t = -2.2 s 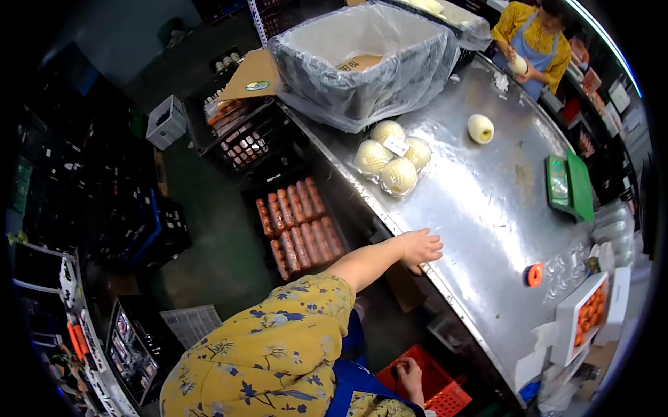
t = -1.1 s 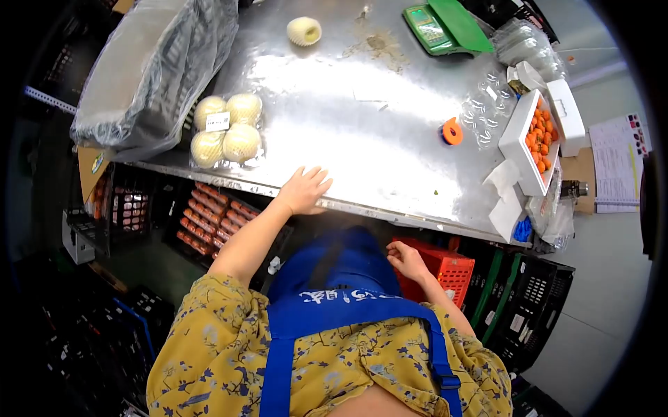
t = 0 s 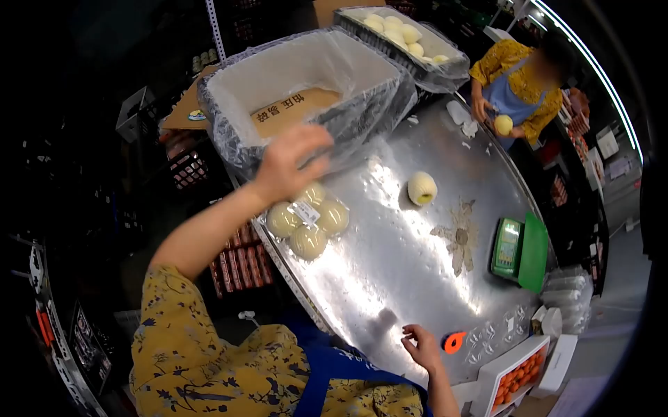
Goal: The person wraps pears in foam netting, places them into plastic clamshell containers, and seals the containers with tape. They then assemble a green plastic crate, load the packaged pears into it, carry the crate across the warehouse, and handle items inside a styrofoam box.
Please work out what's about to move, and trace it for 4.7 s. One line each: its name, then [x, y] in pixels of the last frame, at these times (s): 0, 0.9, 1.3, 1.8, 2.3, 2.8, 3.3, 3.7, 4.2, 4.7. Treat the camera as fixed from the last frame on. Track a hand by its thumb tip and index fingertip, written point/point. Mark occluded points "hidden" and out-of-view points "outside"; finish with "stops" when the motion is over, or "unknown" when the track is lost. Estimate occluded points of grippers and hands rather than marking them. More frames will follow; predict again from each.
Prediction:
yellow pear in white foam net: hidden [269, 161] [269, 161] [293, 101] [408, 249] [404, 311] [413, 315] [425, 324] stops
left hand: [324, 159]/[329, 142] [292, 150]/[301, 146] [281, 157]/[292, 153] [295, 106]/[305, 103] [406, 249]/[406, 220] [398, 312]/[404, 288] [401, 289]/[415, 300] [413, 301]/[417, 300] [415, 338]/[423, 306] [415, 337]/[422, 310]
right hand: [403, 341]/[406, 330] [388, 298]/[391, 290] [388, 302]/[392, 292] [390, 301]/[394, 289] [409, 262]/[425, 243] [437, 307]/[424, 303] [413, 332]/[445, 311] [422, 345]/[424, 306] [430, 323]/[423, 305] [418, 330]/[425, 304]

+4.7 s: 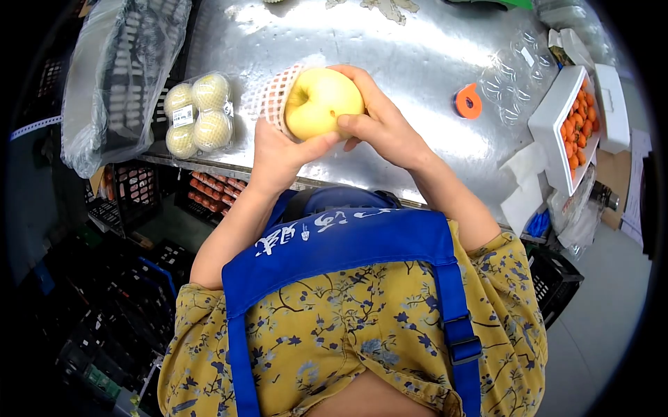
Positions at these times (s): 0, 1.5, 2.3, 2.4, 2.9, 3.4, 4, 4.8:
yellow pear in white foam net: [324, 105] [312, 108] [328, 114] [324, 119] [305, 106] [331, 117] [314, 112] [314, 119]
left hand: [338, 132]/[322, 86] [269, 95]/[315, 86] [329, 123]/[328, 89] [337, 130]/[329, 91] [262, 85]/[316, 80] [278, 83]/[321, 82] [310, 107]/[317, 88] [309, 113]/[317, 94]
right hand: [338, 119]/[330, 75] [319, 142]/[333, 100] [366, 78]/[323, 98] [359, 81]/[327, 100] [321, 139]/[339, 85] [353, 85]/[329, 91] [340, 101]/[326, 75] [330, 124]/[323, 82]

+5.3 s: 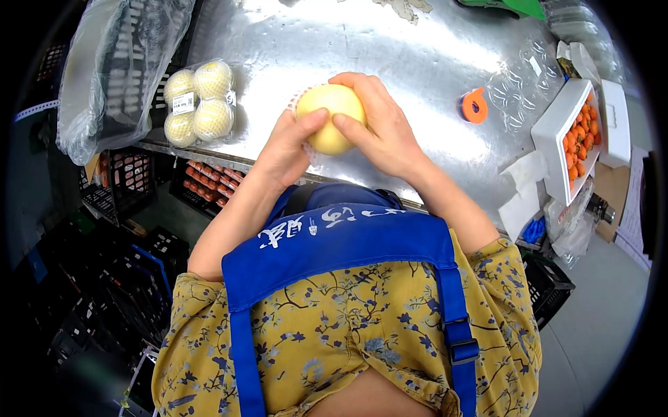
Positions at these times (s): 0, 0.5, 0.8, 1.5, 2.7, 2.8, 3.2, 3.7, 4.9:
yellow pear in white foam net: [330, 119] [340, 122] [336, 127] [349, 91] [346, 87] [331, 84] [303, 92] [373, 126] [353, 101]
clear plastic clamshell container: [524, 85] [524, 85] [524, 85] [524, 85] [549, 83] [518, 71] [389, 73] [390, 73] [375, 60]
left hand: [327, 110]/[331, 93] [295, 104]/[342, 92] [308, 107]/[326, 91] [346, 77]/[332, 58] [371, 91]/[357, 62] [346, 70]/[338, 62] [276, 70]/[304, 70] [366, 115]/[364, 111] [328, 140]/[324, 117]
right hand: [338, 118]/[339, 83] [346, 97]/[319, 106] [356, 92]/[360, 90] [348, 86]/[368, 58] [529, 117]/[530, 112] [497, 130]/[493, 112] [378, 161]/[377, 136] [383, 122]/[388, 88] [346, 103]/[358, 66]

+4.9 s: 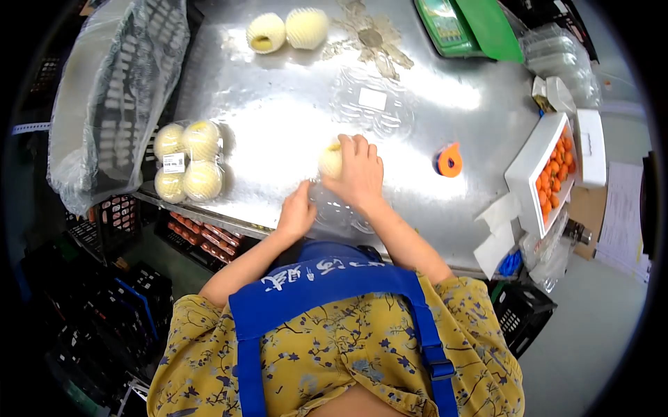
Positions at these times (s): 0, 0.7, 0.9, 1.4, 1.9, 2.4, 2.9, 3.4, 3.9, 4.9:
yellow pear in white foam net: [307, 28] [311, 21] [327, 27] [366, 124] [339, 178] [330, 182] [352, 187] [355, 190] [382, 192] [339, 180]
clear plastic clamshell container: [362, 141] [387, 168] stops
left hand: [313, 204]/[310, 181] [317, 38]/[310, 11] [330, 47]/[327, 12] [355, 145]/[326, 97] [331, 172]/[321, 142] [290, 166]/[347, 156] [310, 160]/[346, 152] [314, 162]/[346, 156] [308, 155]/[348, 151] [302, 143]/[338, 145]
right hand: [331, 173]/[344, 138] [343, 162]/[360, 118] [359, 134]/[378, 101] [380, 133]/[376, 101] [378, 164]/[370, 152] [351, 181]/[341, 178] [363, 192]/[368, 154] [366, 200]/[368, 156] [390, 209]/[383, 150] [362, 180]/[368, 151]

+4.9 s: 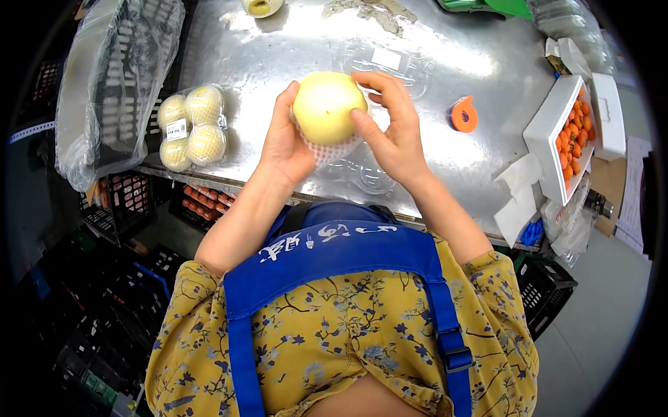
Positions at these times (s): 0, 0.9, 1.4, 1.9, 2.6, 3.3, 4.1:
yellow pear in white foam net: [329, 108] [305, 194] [325, 134] [343, 152] [393, 129] [341, 166] [341, 162]
left hand: [291, 81]/[332, 84] [253, 191]/[320, 160] [320, 132]/[305, 105] [337, 143]/[339, 126] [356, 137]/[371, 103] [337, 168]/[334, 141] [334, 194]/[332, 148]
right hand: [356, 111]/[361, 81] [325, 143]/[319, 158] [343, 159]/[362, 101] [356, 188]/[374, 117] [384, 135]/[406, 114] [342, 195]/[352, 134] [386, 146]/[410, 117]

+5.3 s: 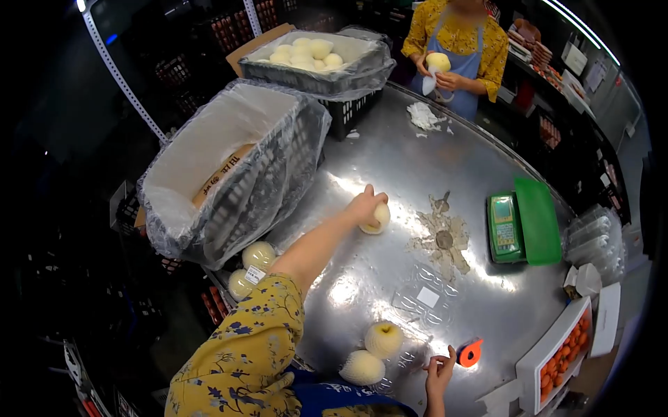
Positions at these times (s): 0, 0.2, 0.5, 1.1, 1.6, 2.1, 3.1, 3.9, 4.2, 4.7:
yellow pear in white foam net: [375, 217] [371, 220] [377, 304] [331, 375] [344, 388] [376, 379] [380, 390] [393, 390] [387, 389] [401, 395]
left hand: [375, 225]/[385, 200] [376, 227]/[374, 201] [385, 305]/[383, 274] [357, 374]/[348, 337] [345, 381]/[353, 343] [348, 359]/[387, 353] [352, 345]/[382, 348] [381, 384]/[389, 359] [375, 373]/[383, 354] [374, 358]/[390, 363]
right hand: [432, 362]/[450, 348] [442, 356]/[461, 341] [423, 354]/[439, 334] [363, 375]/[364, 354] [387, 369]/[374, 361] [398, 354]/[389, 352] [368, 393]/[393, 386] [404, 377]/[400, 362] [379, 391]/[401, 366] [388, 396]/[412, 362]

